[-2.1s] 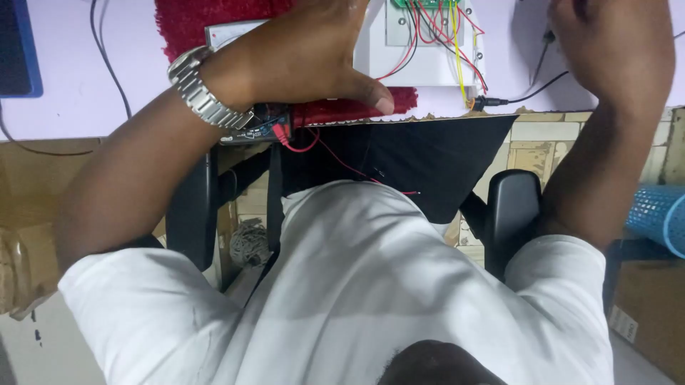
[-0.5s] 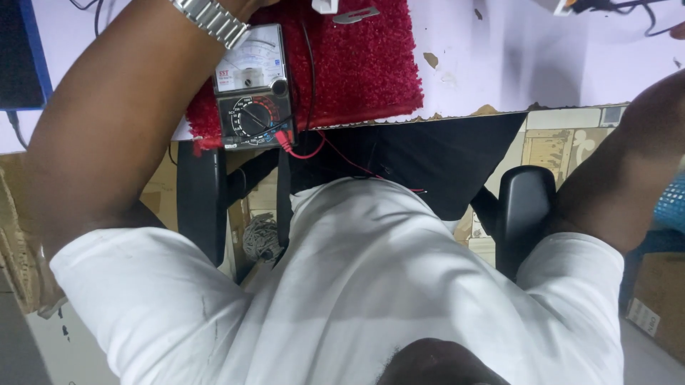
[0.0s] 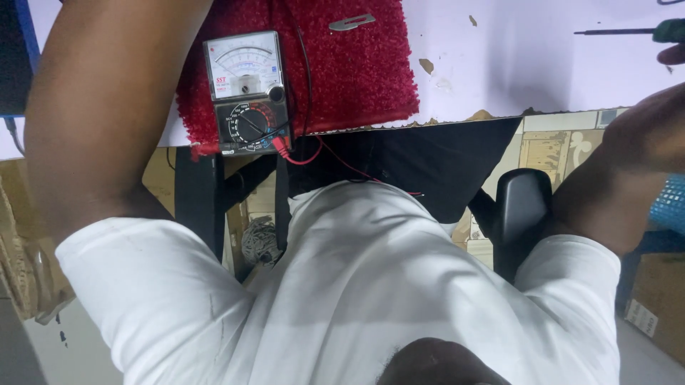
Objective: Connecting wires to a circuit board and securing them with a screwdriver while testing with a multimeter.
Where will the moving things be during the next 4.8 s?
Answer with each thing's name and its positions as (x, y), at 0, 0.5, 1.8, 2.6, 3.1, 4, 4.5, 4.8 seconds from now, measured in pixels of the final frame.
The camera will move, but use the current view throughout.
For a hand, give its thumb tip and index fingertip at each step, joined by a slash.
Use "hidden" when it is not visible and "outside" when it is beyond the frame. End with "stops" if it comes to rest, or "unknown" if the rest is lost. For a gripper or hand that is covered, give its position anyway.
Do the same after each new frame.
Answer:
white device housing with green circuit board: hidden (447, 17) (428, 93) (425, 99) (421, 89) (428, 75) (425, 90) (426, 94)
green and black screwdriver: hidden (646, 68) (563, 52) (557, 66) (536, 54) (610, 43) (622, 53) (606, 53)

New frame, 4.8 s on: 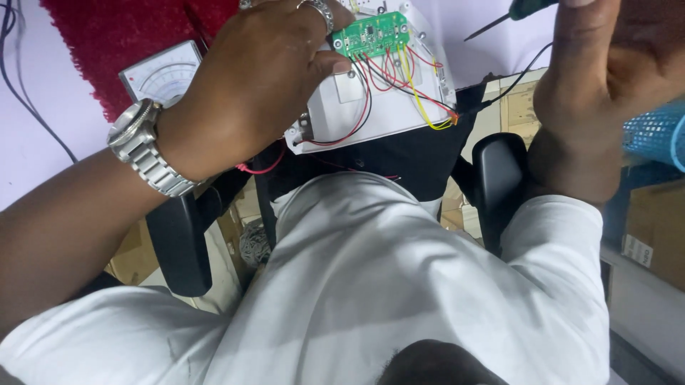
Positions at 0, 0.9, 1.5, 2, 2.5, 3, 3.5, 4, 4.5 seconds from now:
white device housing with green circuit board: (366, 73) (360, 68) (355, 68) (351, 66) (348, 64) (352, 63) (359, 63) (361, 61) (364, 56)
green and black screwdriver: outside (490, 7) (486, 4) outside (520, 20) outside outside outside outside
left hand: (348, 69)/(346, 27) (343, 54)/(335, 45) (347, 51)/(340, 34) (356, 134)/(339, 64) (356, 120)/(353, 95) (361, 124)/(359, 99) (360, 137)/(365, 103) (362, 130)/(364, 98) (357, 134)/(364, 96)

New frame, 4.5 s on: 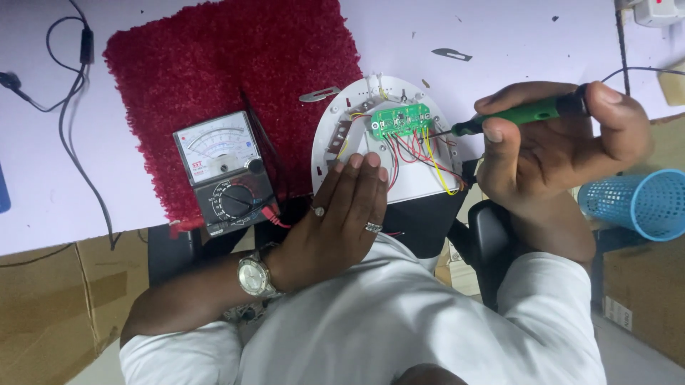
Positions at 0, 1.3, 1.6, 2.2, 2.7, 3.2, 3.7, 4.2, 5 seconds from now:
green and black screwdriver: (519, 113) (484, 121) (481, 118) (493, 100) (495, 115) (491, 129) (495, 123) (504, 109) (539, 168)
left hand: (376, 203)/(384, 172) (379, 198)/(383, 172) (381, 197)/(386, 171) (380, 203)/(386, 170) (380, 201)/(385, 172) (387, 185)/(383, 168) (389, 187)/(386, 167) (381, 195)/(384, 171) (402, 219)/(394, 183)
right hand: (505, 115)/(597, 92) (483, 131)/(528, 111) (467, 155)/(543, 98) (515, 106)/(552, 81) (501, 122)/(540, 104) (531, 147)/(529, 147) (513, 174)/(556, 110) (524, 105)/(579, 92) (571, 178)/(656, 165)

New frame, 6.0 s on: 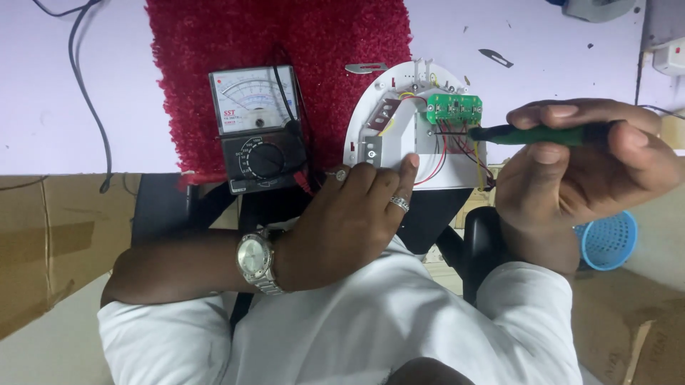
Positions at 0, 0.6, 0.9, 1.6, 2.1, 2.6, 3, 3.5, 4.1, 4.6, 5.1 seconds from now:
white device housing with green circuit board: (417, 126) (415, 127) (416, 126) (417, 127) (416, 128) (413, 127) (413, 127) (417, 132) (431, 139) (421, 134) (416, 129)
green and black screwdriver: (537, 135) (527, 129) (528, 127) (528, 125) (517, 117) (501, 142) (507, 118) hidden hidden (558, 231) (524, 121)
left hand: (393, 187)/(415, 159) (391, 185)/(412, 160) (391, 186)/(412, 161) (393, 186)/(412, 161) (395, 177)/(410, 163) (394, 182)/(413, 161) (396, 179)/(410, 163) (395, 186)/(412, 162) (390, 181)/(414, 160) (390, 181)/(410, 163) (398, 172)/(410, 164)
right hand: (560, 146)/(631, 136) (555, 140)/(626, 122) (555, 133)/(623, 116) (555, 136)/(617, 118) (524, 129)/(584, 113) (491, 145)/(533, 151) (508, 127)/(585, 103) (452, 288)/(431, 275) (418, 249)/(406, 224) (630, 292)/(582, 228) (574, 112)/(592, 77)

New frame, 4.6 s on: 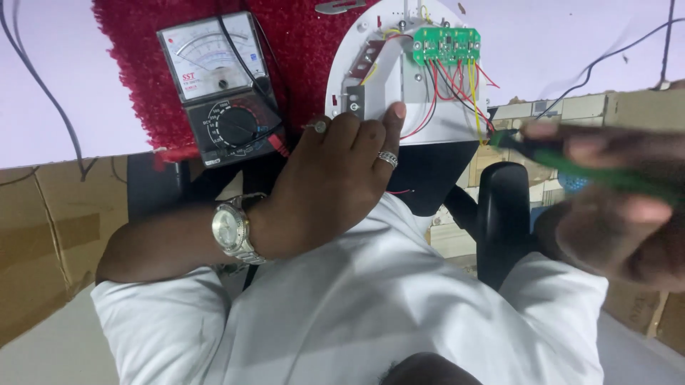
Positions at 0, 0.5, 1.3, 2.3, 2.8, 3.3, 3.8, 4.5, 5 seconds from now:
white device housing with green circuit board: (407, 73) (399, 66) (397, 68) (394, 83) (394, 83) (406, 78) (413, 83) (418, 77) (419, 80)
green and black screwdriver: (573, 166) (523, 22) (505, 29) (480, 46) (486, 44) (493, 52) (520, 46) (616, 46) (526, 84)
small silver screw: (417, 77) (415, 74) (414, 83) (410, 85) (411, 87) (414, 83) (406, 82) (351, 45) (303, 11)
left hand: (378, 133)/(397, 109) (385, 122)/(396, 109) (355, 136)/(383, 108) outside/(296, 14) (301, 6)/(343, 14) (393, 88)/(393, 85) (395, 92)/(390, 95) outside/(286, 19) (402, 122)/(404, 55)
right hand: (663, 228)/(603, 161) outside (457, 47)/outside (507, 42)/outside (525, 74)/outside (513, 54)/(531, 9) (556, 36)/outside (567, 31)/outside (470, 116)/(477, 60)

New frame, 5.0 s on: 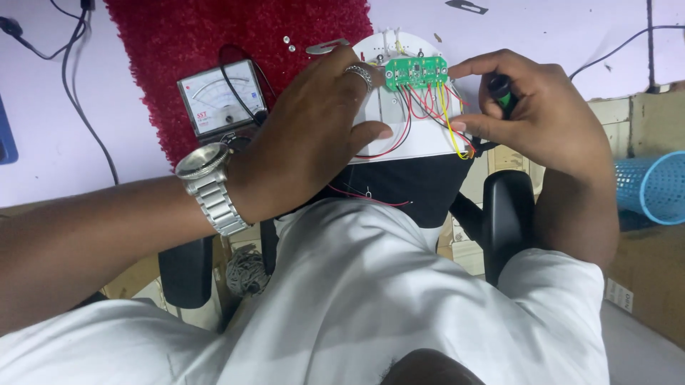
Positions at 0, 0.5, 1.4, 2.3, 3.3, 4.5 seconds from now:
green and black screwdriver: (501, 94) (495, 99) (503, 102) (500, 98) (510, 90) (490, 108)
grey rectangular cover plate: (412, 104) (412, 104) (412, 104) (425, 112) (449, 106) hidden
left hand: (387, 136)/(382, 78) (388, 129)/(376, 86) (394, 140)/(389, 86) (397, 147)/(394, 96) (396, 143)/(383, 111) (403, 134)/(385, 117)
right hand: (453, 127)/(454, 77) (451, 122)/(453, 81) (456, 133)/(457, 87) stops

